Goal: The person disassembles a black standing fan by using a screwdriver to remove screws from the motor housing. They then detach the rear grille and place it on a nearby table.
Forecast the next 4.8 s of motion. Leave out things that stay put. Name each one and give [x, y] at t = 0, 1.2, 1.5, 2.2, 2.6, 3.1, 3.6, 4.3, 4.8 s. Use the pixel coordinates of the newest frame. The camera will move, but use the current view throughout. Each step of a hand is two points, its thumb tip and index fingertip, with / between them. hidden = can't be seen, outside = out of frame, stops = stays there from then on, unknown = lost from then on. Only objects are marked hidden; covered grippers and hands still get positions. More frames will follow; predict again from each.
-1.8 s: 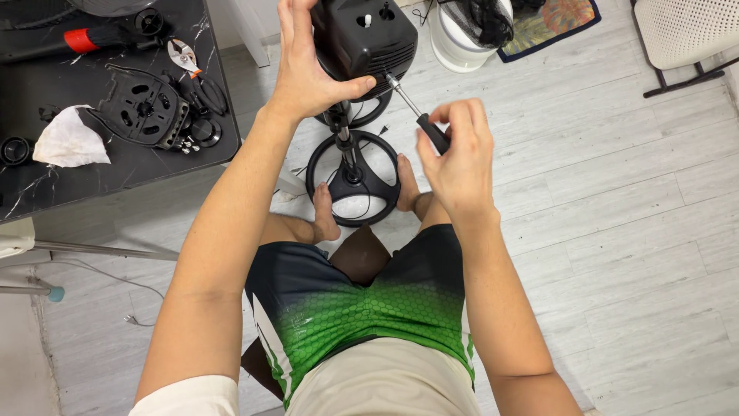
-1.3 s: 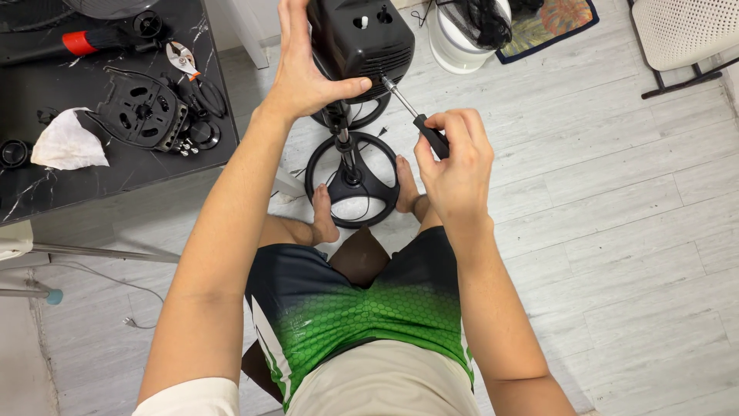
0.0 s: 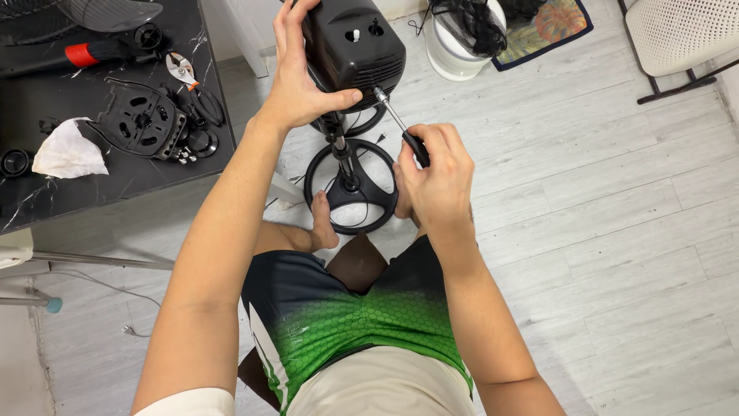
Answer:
black-handled screwdriver: [404, 131] [413, 137] [416, 136] [411, 129] [417, 129] [430, 89] [427, 82] [439, 86] [419, 90]
left hand: [360, 100]/[310, 4] [373, 104]/[324, 9] [373, 102]/[324, 9] [365, 91]/[315, 3] [361, 84]/outside [357, 92]/outside [350, 92]/outside [347, 85]/outside [355, 104]/[290, 7]
right hand: [404, 138]/[411, 125] [411, 147]/[421, 137] [414, 146]/[423, 139] [412, 144]/[419, 126] [424, 143]/[428, 132] [386, 102]/[394, 100] [370, 96]/[397, 111] [390, 86]/[401, 108] [402, 84]/[405, 62]

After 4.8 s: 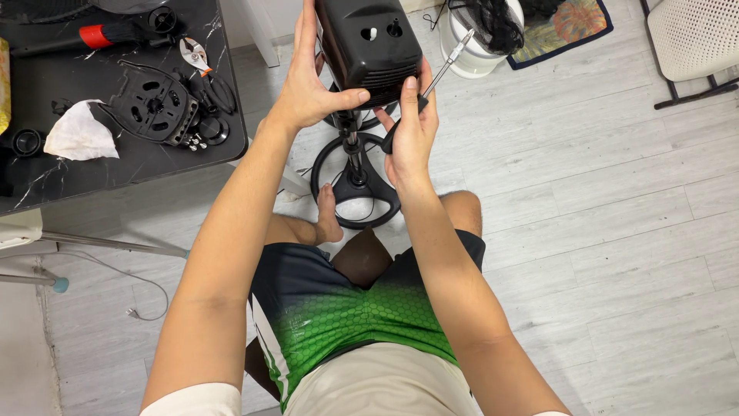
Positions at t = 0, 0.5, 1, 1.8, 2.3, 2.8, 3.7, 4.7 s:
black-handled screwdriver: [431, 88] [442, 86] [446, 72] [440, 81] [435, 82] [425, 85] [409, 68] [383, 71]
black plastic motor housing cover: [369, 46] [371, 51] [369, 45] [366, 44] [365, 52] [355, 58] [343, 59] [322, 63]
left hand: [365, 100]/outside [370, 101]/[307, 2] [358, 86]/[302, 1] [361, 98]/outside [382, 124]/[325, 62] [350, 112]/[353, 105] [362, 118]/[347, 100] [342, 109]/[337, 94]
right hand: [414, 81]/[418, 59] [411, 86]/[422, 63] [406, 69]/[420, 51] [385, 93]/[414, 59] [387, 102]/[417, 59] [387, 110]/[409, 58] [380, 102]/[385, 53] [353, 106]/[367, 55]

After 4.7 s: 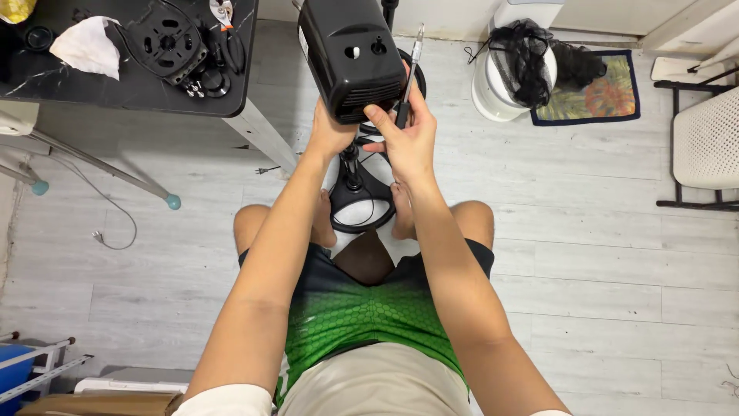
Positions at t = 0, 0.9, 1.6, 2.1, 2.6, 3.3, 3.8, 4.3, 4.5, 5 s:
black-handled screwdriver: [409, 83] [426, 109] [417, 136] [427, 132] [415, 131] [412, 114] [416, 123] [413, 125] [416, 117] [415, 120]
black plastic motor housing cover: [351, 54] [368, 53] [364, 51] [363, 49] [359, 45] [355, 47] [362, 52] [365, 48] [363, 45] [356, 47]
left hand: [360, 107]/[360, 90] [377, 97]/[305, 10] [379, 98]/[298, 17] [377, 90]/[291, 21] [368, 84]/[291, 10] [363, 91]/[289, 15] [370, 103]/[297, 19] [367, 100]/[302, 10] [367, 92]/[303, 5] [362, 95]/[295, 8]
right hand: [367, 107]/[398, 62] [410, 133]/[421, 101] [422, 154]/[416, 131] [430, 146]/[426, 127] [417, 146]/[422, 128] [416, 125]/[420, 120] [427, 126]/[433, 155] [420, 135]/[422, 156] [419, 135]/[427, 128] [421, 140]/[426, 111]

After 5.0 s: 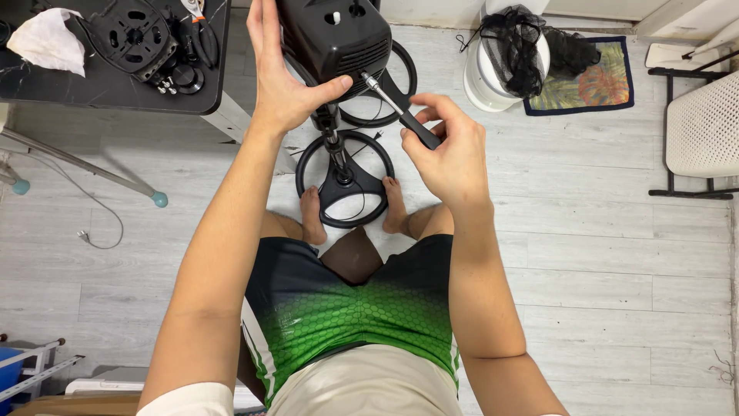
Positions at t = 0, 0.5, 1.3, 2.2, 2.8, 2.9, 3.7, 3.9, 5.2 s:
black-handled screwdriver: [401, 111] [398, 118] [408, 128] [408, 127] [414, 128] [412, 129] [407, 137] [401, 133] [401, 129]
black plastic motor housing cover: [336, 35] [343, 37] [342, 38] [349, 35] [343, 38] [342, 39] [340, 40] [342, 41] [379, 48]
black standing fan with round base: [333, 143] [333, 144] [332, 147] [334, 146] [334, 147] [334, 146] [333, 149] [334, 151] [342, 188]
left hand: [345, 86]/outside [353, 92]/[273, 1] [353, 94]/outside [356, 87]/outside [355, 86]/outside [352, 90]/outside [346, 80]/outside [348, 82]/outside [408, 97]/[316, 5]
right hand: [408, 132]/[412, 101] [392, 129]/[411, 124] [392, 102]/[382, 121] [380, 99]/[379, 112] [380, 104]/[377, 97] [376, 102]/[373, 96] [382, 91]/[384, 104] [415, 77]/[390, 93] [433, 73]/[409, 67]

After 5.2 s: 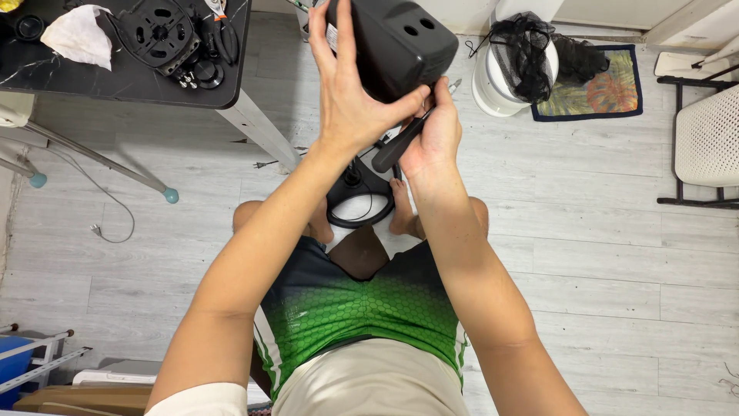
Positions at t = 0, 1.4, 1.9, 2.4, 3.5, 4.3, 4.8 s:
black-handled screwdriver: [413, 127] [431, 158] [397, 147] [418, 143] hidden hidden hidden
black plastic motor housing cover: [396, 46] [435, 66] [347, 44] [340, 44] [376, 89] [408, 97] [432, 92]
left hand: [423, 94]/[339, 1] [446, 136]/[452, 78] [364, 94]/outside [321, 79]/outside [405, 153]/[339, 105] [430, 161]/[374, 90] [442, 136]/[390, 71]
right hand: [448, 73]/[424, 66] [453, 100]/[432, 93] [416, 95]/[373, 77] [443, 100]/[415, 70] [429, 121]/[386, 105] [459, 133]/[415, 109] [478, 125]/[448, 100]

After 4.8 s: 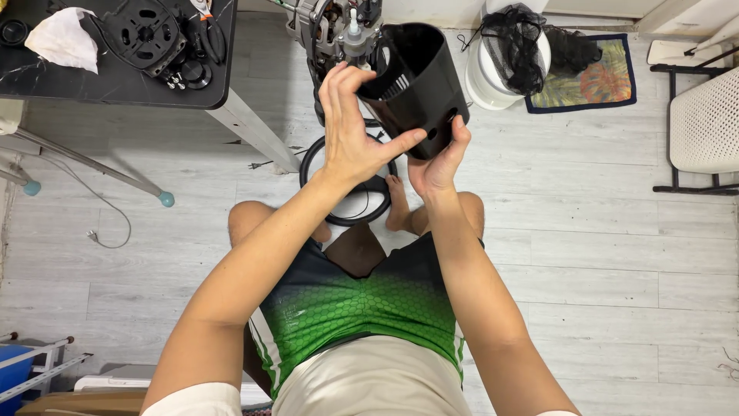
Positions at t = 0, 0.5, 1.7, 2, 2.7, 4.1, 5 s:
black-handled screwdriver: hidden [399, 141] [388, 79] [387, 68] [389, 72] [422, 80] [418, 84]
black plastic motor housing cover: [413, 89] [417, 69] [334, 24] [333, 23] [339, 25] [338, 36] [335, 34]
black standing fan with round base: [322, 87] [322, 87] [331, 133] [337, 133] [350, 137] [342, 145] [341, 144]
left hand: [425, 132]/[368, 70] [411, 98]/[354, 45] [293, 11]/outside [317, 29]/outside [362, 65]/outside [355, 75]/outside [350, 70]/outside
right hand: [462, 119]/[432, 95] [409, 133]/[448, 88] [346, 79]/[384, 29] [344, 83]/[386, 30] [345, 94]/[383, 34] [418, 84]/[425, 72] [418, 94]/[423, 72]

